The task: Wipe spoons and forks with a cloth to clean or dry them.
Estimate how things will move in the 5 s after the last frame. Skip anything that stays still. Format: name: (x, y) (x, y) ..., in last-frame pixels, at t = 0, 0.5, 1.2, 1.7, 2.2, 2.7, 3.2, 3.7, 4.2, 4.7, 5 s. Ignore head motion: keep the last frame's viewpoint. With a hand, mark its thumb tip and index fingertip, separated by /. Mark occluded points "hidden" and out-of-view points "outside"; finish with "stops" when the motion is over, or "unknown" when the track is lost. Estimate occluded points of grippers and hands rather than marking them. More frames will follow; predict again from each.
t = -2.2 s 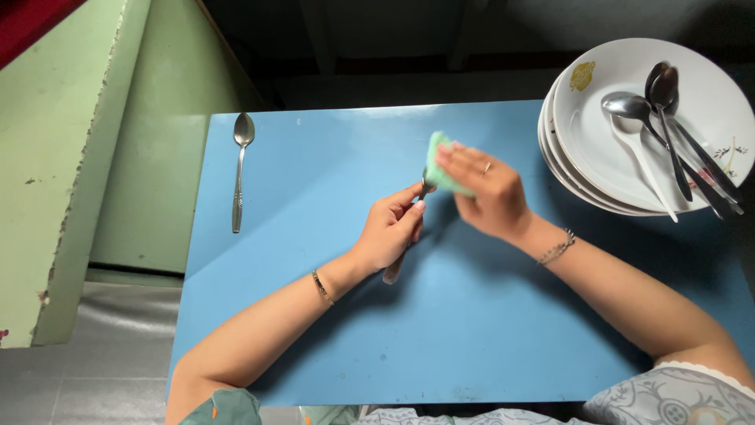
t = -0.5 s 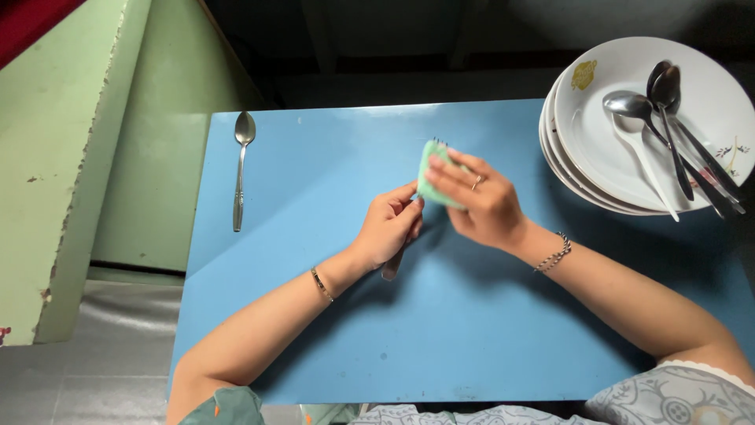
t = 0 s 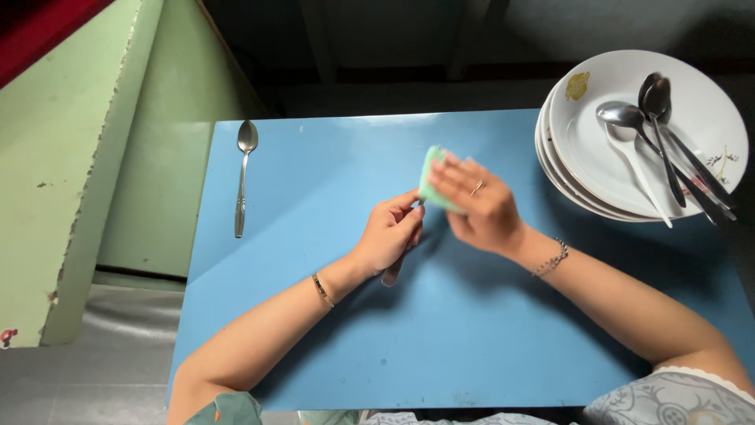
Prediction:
green cloth with pink edge: (440, 181) (434, 190) (447, 171) (448, 171) (474, 161) (445, 175) (452, 159) (453, 162) (443, 175) (451, 163) (437, 179)
left hand: (419, 210)/(437, 191) (418, 213)/(438, 200) (417, 212)/(436, 191) (418, 210)/(436, 191) (419, 210)/(433, 208) (423, 208)/(430, 202) (420, 212)/(430, 198) (418, 209)/(429, 187) (422, 219)/(431, 177) (424, 223)/(432, 184) (425, 224)/(433, 191)
right hand: (448, 192)/(427, 177) (445, 201)/(421, 189) (452, 180)/(435, 160) (453, 179)/(436, 162) (477, 160)/(471, 129) (452, 191)/(419, 179) (457, 172)/(427, 161) (464, 178)/(429, 166) (451, 188)/(420, 177) (456, 176)/(428, 167) (446, 185)/(420, 177)

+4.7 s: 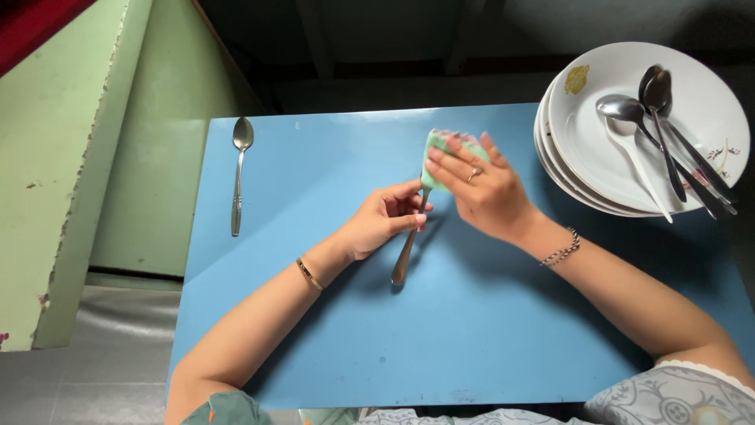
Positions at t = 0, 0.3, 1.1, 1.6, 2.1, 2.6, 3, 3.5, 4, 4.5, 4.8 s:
green cloth with pink edge: (449, 159) (436, 176) (440, 177) (437, 171) (436, 167) (436, 179) (437, 168) (432, 179) (431, 181) (430, 185) (438, 168)
left hand: (423, 220)/(431, 181) (424, 221)/(432, 188) (425, 223)/(433, 182) (422, 221)/(430, 186) (422, 222)/(429, 192) (425, 225)/(427, 207) (424, 223)/(430, 182) stops
right hand: (455, 173)/(426, 163) (445, 182)/(418, 174) (447, 188)/(415, 179) (447, 184)/(411, 172) (445, 181)/(412, 167) (441, 191)/(415, 183) (439, 182)/(424, 183) (438, 191)/(418, 191) (438, 193)/(421, 191) (433, 196)/(414, 195) (442, 183)/(426, 182)

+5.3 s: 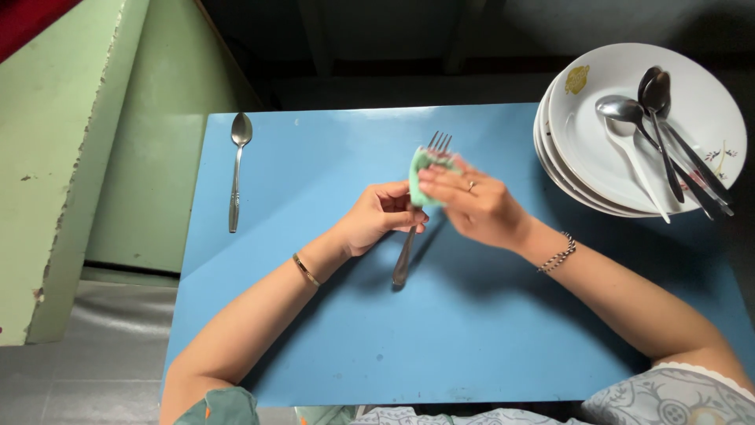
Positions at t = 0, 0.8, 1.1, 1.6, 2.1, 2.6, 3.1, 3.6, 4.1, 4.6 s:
green cloth with pink edge: (432, 177) (447, 159) (430, 184) (430, 185) (431, 184) (432, 187) (431, 178) (430, 185) stops
right hand: (438, 189)/(420, 188) (453, 172)/(433, 174) (438, 200)/(421, 199) (441, 194)/(418, 195) (440, 194)/(420, 195) (441, 199)/(421, 200) (442, 191)/(427, 190) (441, 195)/(422, 197) stops

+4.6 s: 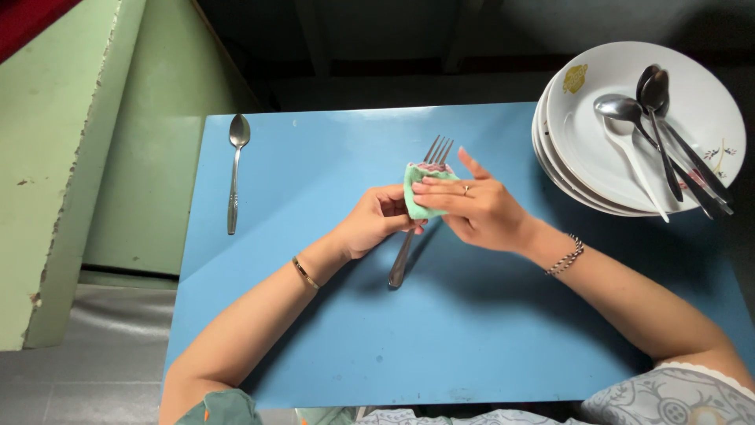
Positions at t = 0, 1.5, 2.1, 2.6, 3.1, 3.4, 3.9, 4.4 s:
metal fork: (418, 213) (411, 205) (400, 193) (402, 193) (403, 192) (400, 192) (408, 198) (414, 200)
green cloth with pink edge: (428, 190) (424, 184) (411, 213) (410, 216) (419, 198) (407, 250) (435, 175) (437, 169)
left hand: (421, 220)/(430, 188) (401, 212)/(426, 176) (370, 183)/(415, 161) (369, 185)/(413, 164) (368, 190)/(414, 161) (364, 189)/(409, 162) (383, 181)/(420, 163) (416, 190)/(419, 164)
right hand: (439, 200)/(420, 203) (426, 195)/(408, 194) (416, 224)/(396, 224) (414, 229)/(396, 228) (419, 209)/(402, 205) (413, 264)/(389, 263) (436, 189)/(418, 178) (447, 178)/(423, 172)

